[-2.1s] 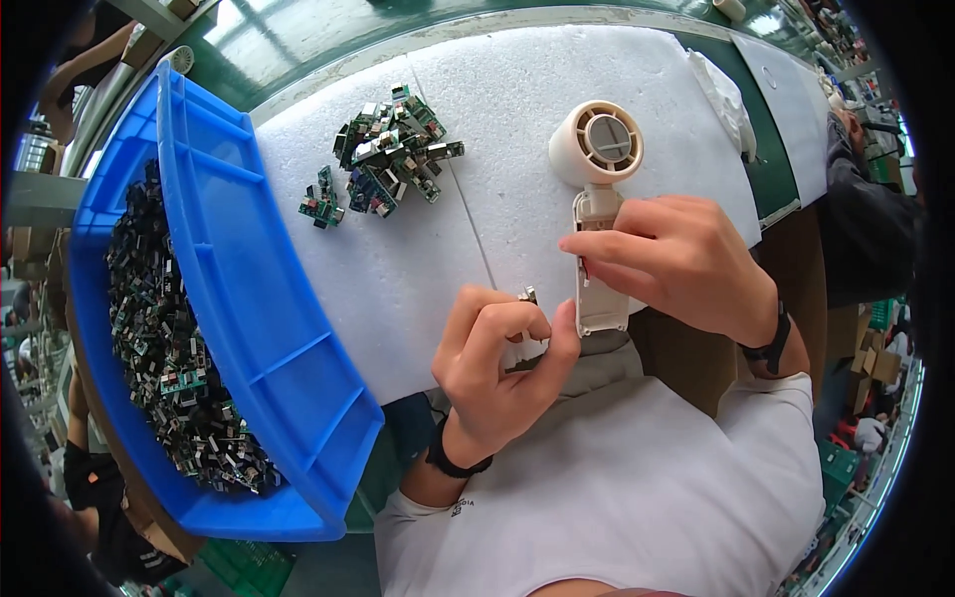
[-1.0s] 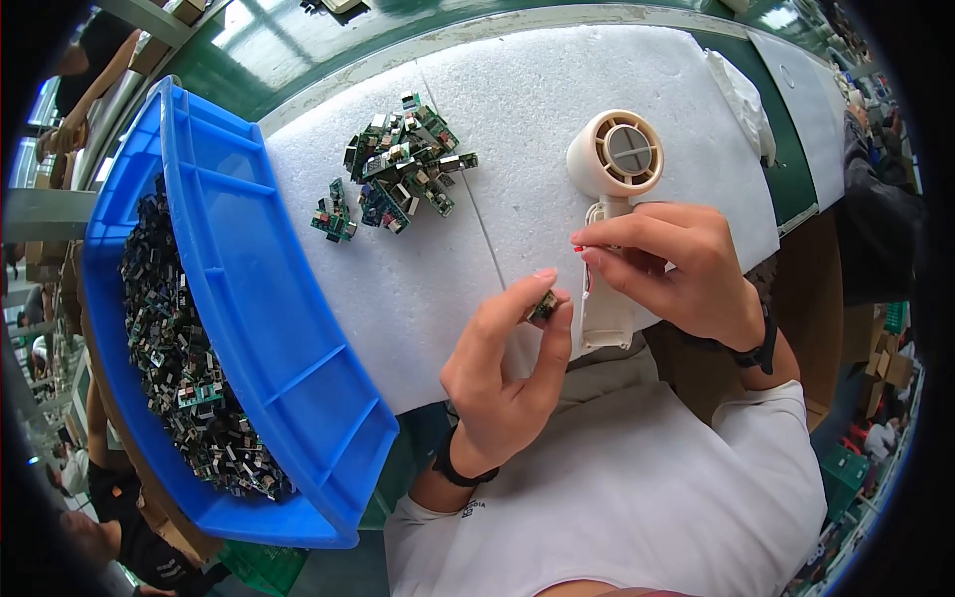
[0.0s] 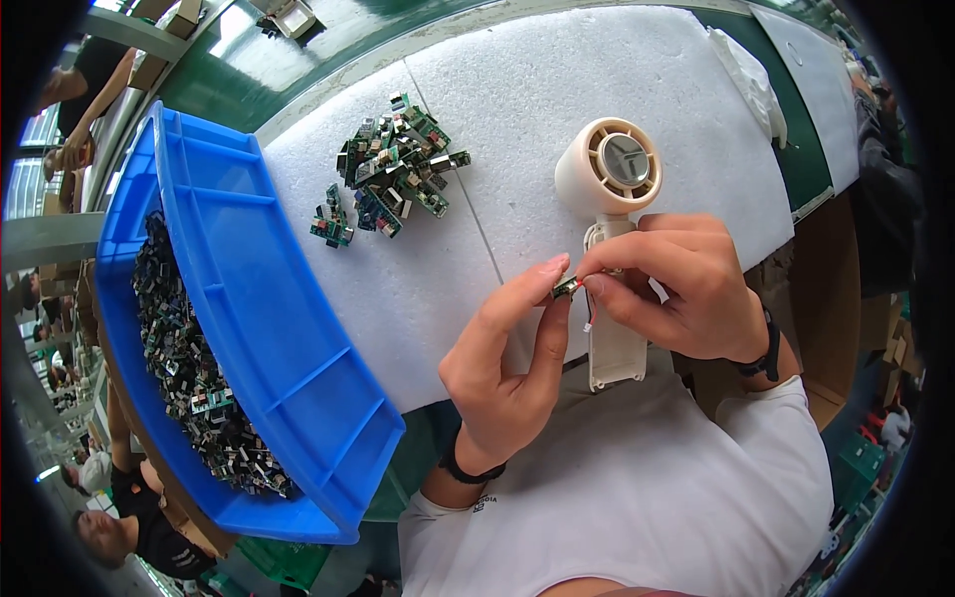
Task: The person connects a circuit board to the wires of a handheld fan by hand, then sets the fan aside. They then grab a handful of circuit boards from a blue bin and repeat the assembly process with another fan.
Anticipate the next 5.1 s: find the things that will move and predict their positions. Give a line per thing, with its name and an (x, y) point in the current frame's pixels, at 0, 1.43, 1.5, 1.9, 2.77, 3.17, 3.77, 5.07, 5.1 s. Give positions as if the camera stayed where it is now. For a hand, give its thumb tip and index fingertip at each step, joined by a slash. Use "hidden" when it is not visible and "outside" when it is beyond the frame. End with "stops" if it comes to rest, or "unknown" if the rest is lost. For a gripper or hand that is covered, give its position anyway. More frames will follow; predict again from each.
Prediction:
cream handheld fan: (613, 227) (605, 255) (607, 255) (605, 260) (612, 262) (614, 263) (619, 267) (589, 285) (589, 284)
small green circuit board: (564, 288) (577, 301) (581, 302) (576, 304) (589, 306) (588, 308) (602, 316) (565, 332) (564, 330)
left hand: (558, 305)/(547, 263) (559, 323)/(574, 285) (560, 323)/(576, 285) (553, 326)/(568, 287) (567, 329)/(578, 292) (565, 331)/(576, 296) (576, 331)/(595, 305) (543, 343)/(552, 329) (541, 342)/(549, 327)
right hand: (599, 285)/(593, 271) (609, 316)/(606, 307) (613, 332)/(606, 330) (606, 338)/(592, 339) (618, 298)/(623, 295) (615, 303)/(623, 301) (617, 317)/(615, 309) (582, 331)/(587, 279) (581, 331)/(591, 272)

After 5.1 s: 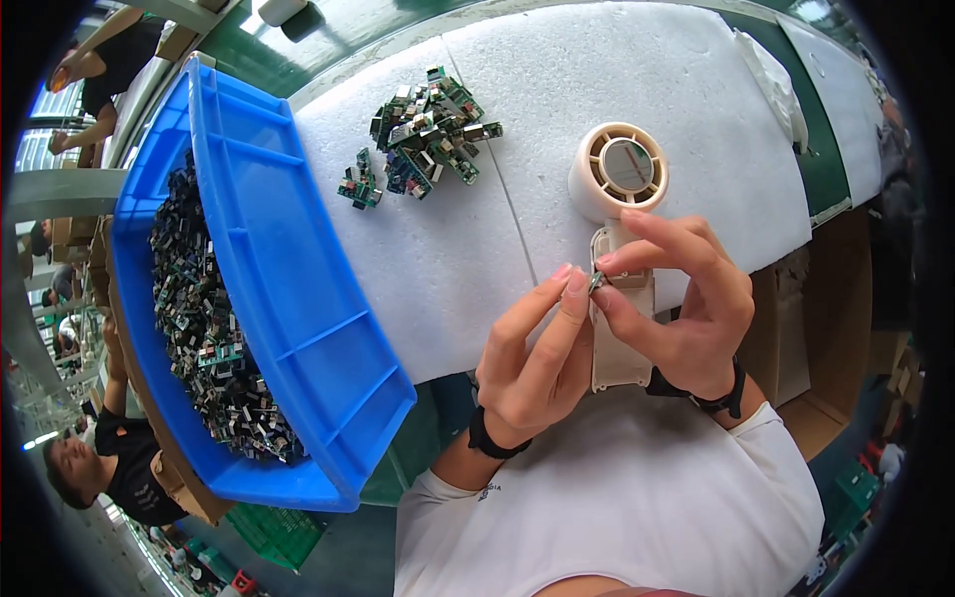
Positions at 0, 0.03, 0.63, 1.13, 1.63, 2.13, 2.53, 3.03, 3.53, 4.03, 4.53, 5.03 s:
cream handheld fan: (621, 233) (621, 232) (624, 208) (622, 196) (631, 203) (650, 285) (700, 393) outside hidden hidden hidden hidden
small green circuit board: (595, 281) (595, 279) (595, 263) (596, 247) (605, 252) (607, 333) (621, 420) hidden hidden hidden hidden hidden
small green circuit board: hidden hidden hidden hidden hidden hidden hidden hidden hidden (440, 98) (470, 166) (488, 231)
small green circuit board: hidden hidden hidden hidden hidden hidden hidden hidden hidden (468, 174) (484, 193) (497, 216)
left hand: (570, 300)/(584, 275) (568, 298)/(580, 273) (574, 280)/(583, 253) (579, 262)/(591, 233) (581, 275)/(595, 239) (512, 287)/(485, 226) (455, 280)/(414, 224) (497, 260)/(472, 200) (487, 196)/(484, 155) (460, 127)/(455, 89) (496, 207)/(502, 159) (503, 280)/(513, 230)
right hand: (610, 287)/(620, 224) (609, 286)/(624, 217) (607, 275)/(627, 208) (610, 262)/(620, 196) (617, 261)/(629, 206) (669, 292)/(683, 233) (673, 277)/(572, 209) outside outside outside outside (780, 80)/(772, 61)

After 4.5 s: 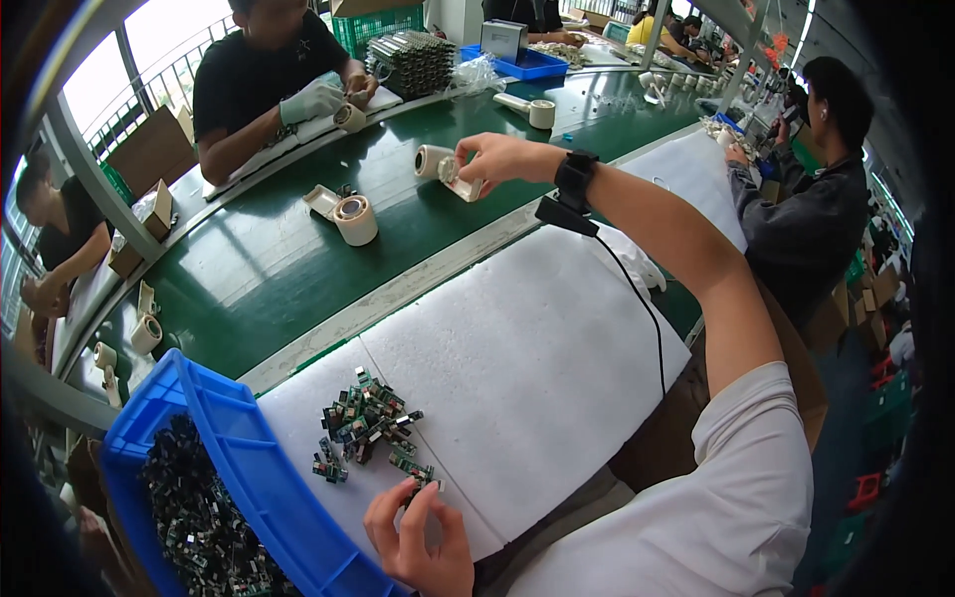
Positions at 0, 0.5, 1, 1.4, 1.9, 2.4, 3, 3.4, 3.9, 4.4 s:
cream handheld fan: (446, 169) (526, 366) (567, 411) (570, 424) (572, 446) (531, 468) (528, 473) (532, 464) (528, 455) (524, 453)
small green circuit board: (413, 491) (433, 517) (456, 510) (483, 505) (489, 507) (456, 510) (503, 489) (511, 488) stops
left hand: (433, 504)/(429, 488) (450, 535)/(446, 516) (461, 526)/(456, 516) (488, 520)/(488, 510) (495, 523)/(492, 511) (464, 515)/(445, 505) (494, 502)/(488, 484) (500, 497)/(498, 478) (506, 500)/(505, 479) (504, 499)/(508, 475)
right hand: (457, 181)/(456, 175) (583, 362)/(580, 340) (570, 447)/(550, 426) (567, 461)/(542, 452) (549, 484)/(548, 474) (522, 481)/(521, 476) (529, 483)/(521, 484) (536, 482)/(527, 481) (530, 485)/(527, 476) (524, 485)/(521, 473)

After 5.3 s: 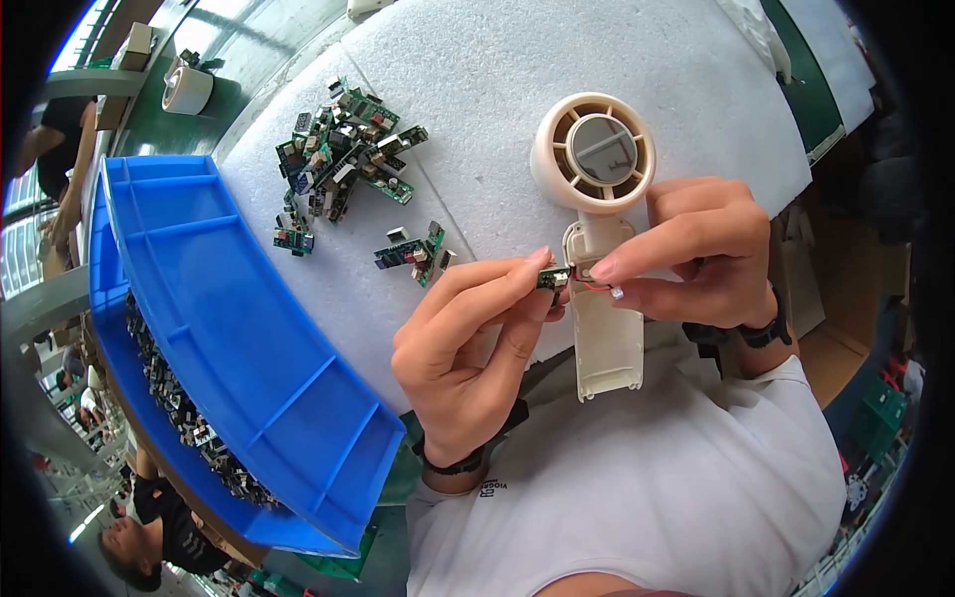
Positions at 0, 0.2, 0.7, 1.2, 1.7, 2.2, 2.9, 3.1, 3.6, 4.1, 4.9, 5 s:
cream handheld fan: (600, 222) (599, 227) (599, 226) (597, 247) (597, 261) (607, 259) (609, 255) (606, 254) (580, 299) (580, 286) outside outside
small green circuit board: (554, 278) (556, 281) (561, 278) (565, 295) (570, 317) (582, 319) (581, 320) (575, 311) (546, 351) (495, 349) hidden hidden
left hand: (535, 302)/(539, 255) (536, 305)/(540, 259) (536, 305)/(544, 259) (530, 316)/(542, 274) (545, 325)/(555, 296) (556, 321)/(570, 295) (550, 325)/(560, 304) (550, 317)/(554, 295) (522, 344)/(524, 324) (389, 388)/(354, 353) (411, 365)/(385, 322) (413, 354)/(389, 309)
right hand: (619, 300)/(604, 267) (614, 313)/(594, 291) (609, 317)/(591, 307) (611, 292)/(616, 287) (603, 299)/(608, 298) (608, 301)/(615, 302) (597, 320)/(595, 309) (586, 312)/(584, 302) (591, 332)/(577, 309) (573, 248)/(417, 101) outside outside

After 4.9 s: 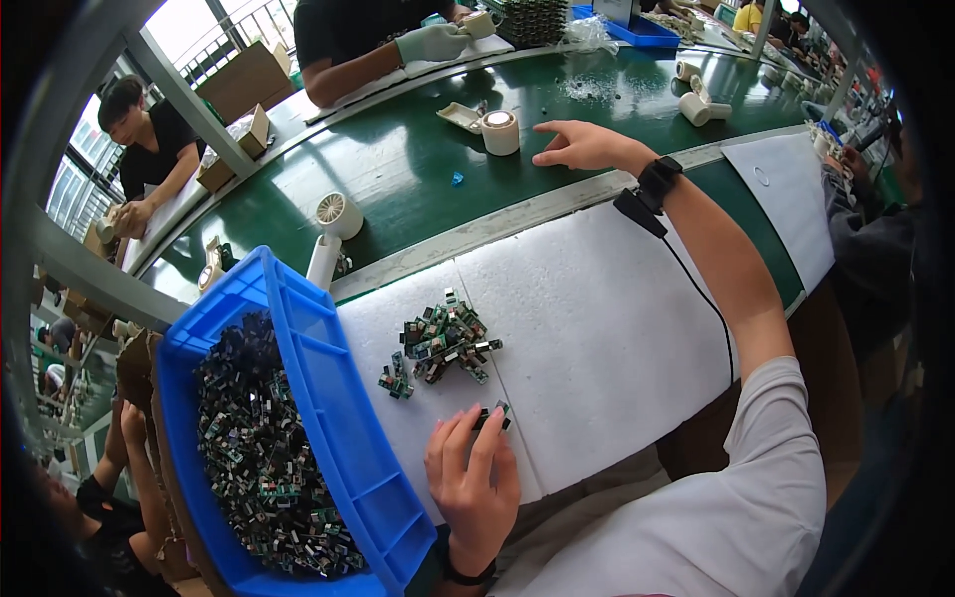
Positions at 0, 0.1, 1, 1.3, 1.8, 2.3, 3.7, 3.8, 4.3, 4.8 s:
cream handheld fan: (703, 109) (703, 109) (703, 109) (703, 109) (703, 109) (703, 109) (565, 65) (569, 55) stops
left hand: (496, 442)/(495, 416) (498, 437)/(497, 411) (523, 391)/(524, 356) (513, 401)/(513, 364) (509, 405)/(509, 372) (516, 396)/(514, 367) (511, 398)/(511, 364) (513, 399)/(511, 369) stops
right hand: (531, 158)/(528, 124) (527, 142)/(528, 127) (523, 107)/(519, 119) (518, 116)/(515, 128) (521, 117)/(516, 126) (520, 114)/(517, 124) (560, 54)/(559, 63) (565, 52)/(563, 58) (578, 43)/(562, 52) (573, 56)/(557, 65)

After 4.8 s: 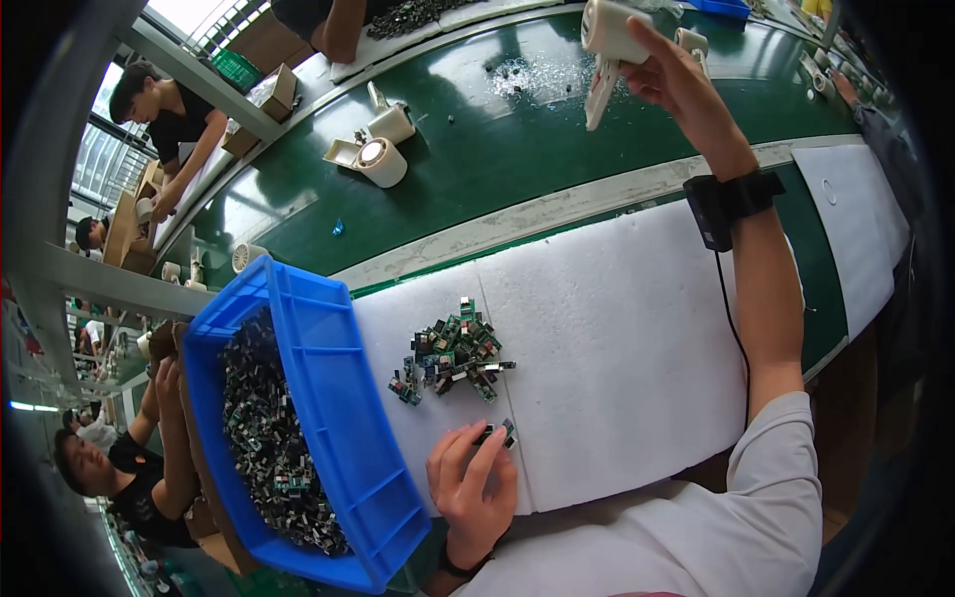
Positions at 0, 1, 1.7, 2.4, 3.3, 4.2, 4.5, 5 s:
cream handheld fan: (610, 55) (488, 373) (493, 399) (570, 377) (577, 366) (580, 376) stops
small green circuit board: (486, 433) (430, 439) (556, 481) (573, 473) (525, 403) (537, 402) (543, 404) (543, 410)
left hand: (496, 454)/(497, 434) (427, 480)/(415, 477) (529, 504)/(518, 492) (564, 484)/(561, 464) (541, 417)/(523, 384) (543, 418)/(540, 392) (548, 420)/(545, 396) (558, 428)/(556, 405)
right hand: (623, 51)/(604, 53) (486, 235)/(475, 293) (507, 445)/(488, 428) (573, 420)/(547, 409) (571, 396)/(563, 391) (579, 409)/(570, 404) (584, 412)/(580, 406) (591, 416)/(587, 410)

